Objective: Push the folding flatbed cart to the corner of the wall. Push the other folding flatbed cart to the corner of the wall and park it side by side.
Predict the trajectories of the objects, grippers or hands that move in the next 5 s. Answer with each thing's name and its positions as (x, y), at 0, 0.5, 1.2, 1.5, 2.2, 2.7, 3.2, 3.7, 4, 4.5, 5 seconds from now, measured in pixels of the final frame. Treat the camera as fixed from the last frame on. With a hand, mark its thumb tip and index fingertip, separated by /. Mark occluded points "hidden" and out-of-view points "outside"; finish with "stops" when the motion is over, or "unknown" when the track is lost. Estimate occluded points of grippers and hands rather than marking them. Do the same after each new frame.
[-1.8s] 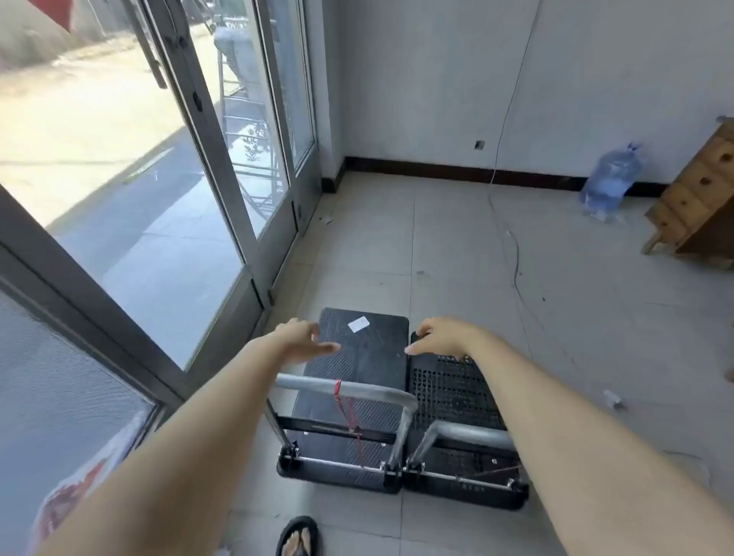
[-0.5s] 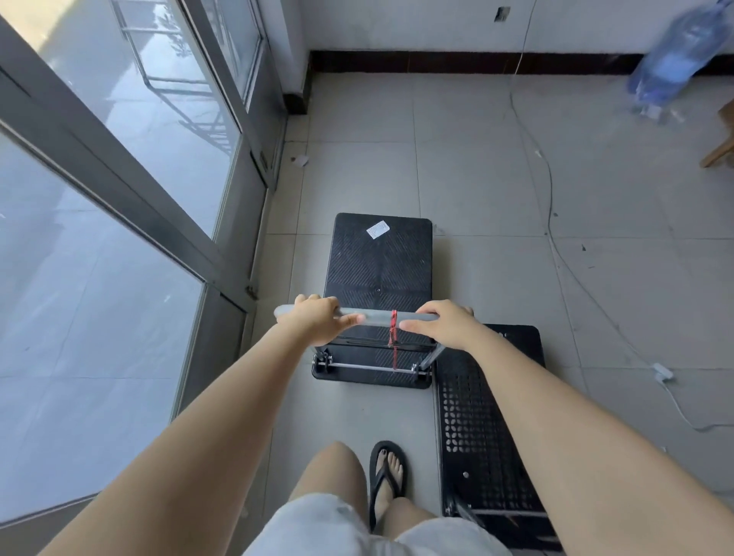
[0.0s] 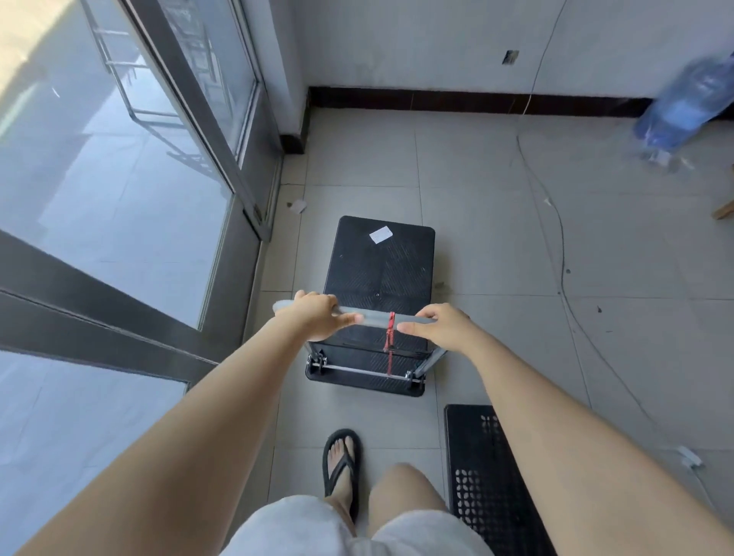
flatbed cart with solid black deck and white sticker: (375, 298) (378, 206) (370, 125) (368, 111) (368, 117) (366, 139) stops
left hand: (368, 315)/(331, 323) (367, 174)/(340, 184) (354, 44)/(333, 58) (350, 18)/(331, 34) outside/(335, 11) outside outside outside unknown
right hand: (394, 324)/(409, 331) (392, 175)/(409, 193) (374, 41)/(391, 52) (369, 8)/(386, 22) outside/(384, 14) outside outside unknown

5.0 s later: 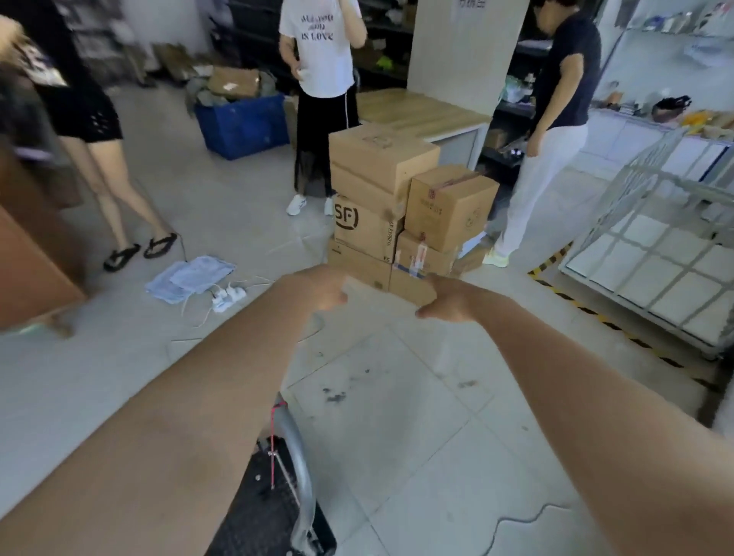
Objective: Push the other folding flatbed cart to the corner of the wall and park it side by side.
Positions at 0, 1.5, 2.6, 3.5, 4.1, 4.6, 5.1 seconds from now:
flatbed cart with perforated black deck: (264, 516) (272, 408) (127, 480) outside outside hidden hidden
left hand: (341, 295)/(337, 291) (303, 419)/(291, 454) (161, 474)/(157, 491) outside outside unknown
right hand: (417, 312)/(425, 274) (285, 379)/(250, 388) (159, 445)/(133, 463) outside outside unknown

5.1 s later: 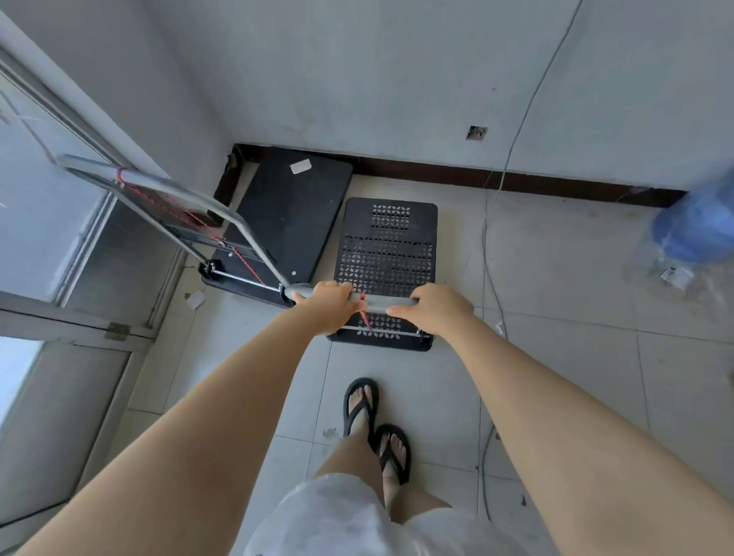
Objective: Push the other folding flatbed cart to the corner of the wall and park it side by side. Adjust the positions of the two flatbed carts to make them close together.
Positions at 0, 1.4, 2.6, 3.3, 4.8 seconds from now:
flatbed cart with solid black deck and white sticker: (275, 224) (275, 224) (275, 224) (275, 224) (290, 222)
flatbed cart with perforated black deck: (385, 269) (399, 167) (343, 253) (392, 226) (392, 226)
left hand: (336, 314)/(356, 309) (377, 183)/(366, 185) (259, 199)/(247, 188) (68, 212)/(73, 160) (174, 173)/(172, 179)
right hand: (387, 306)/(412, 307) (411, 191)/(414, 193) (356, 221)/(357, 200) (136, 209)/(162, 194) (195, 179)/(215, 191)

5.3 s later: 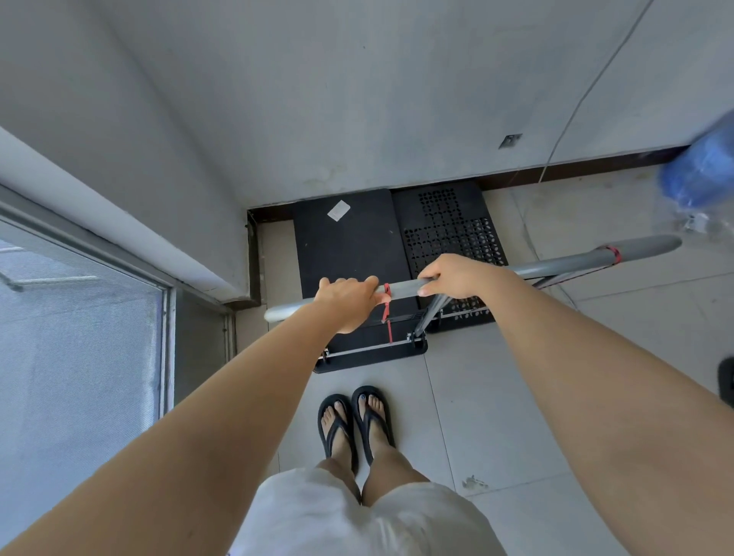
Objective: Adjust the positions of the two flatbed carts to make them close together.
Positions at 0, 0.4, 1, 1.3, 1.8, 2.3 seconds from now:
flatbed cart with solid black deck and white sticker: (356, 273) (356, 274) (389, 278) (421, 266) stops
flatbed cart with perforated black deck: (452, 252) (452, 252) (482, 253) (515, 247) stops
left hand: (379, 286)/(364, 292) (382, 295)/(363, 301) (427, 307)/(404, 279) (463, 291)/(449, 285) (454, 285)/(444, 283) (460, 285)/(451, 282)
right hand: (419, 291)/(432, 297) (420, 293)/(418, 273) (515, 279)/(508, 257) (559, 270)/(539, 264) (542, 275)/(530, 272) (539, 269)/(528, 269)

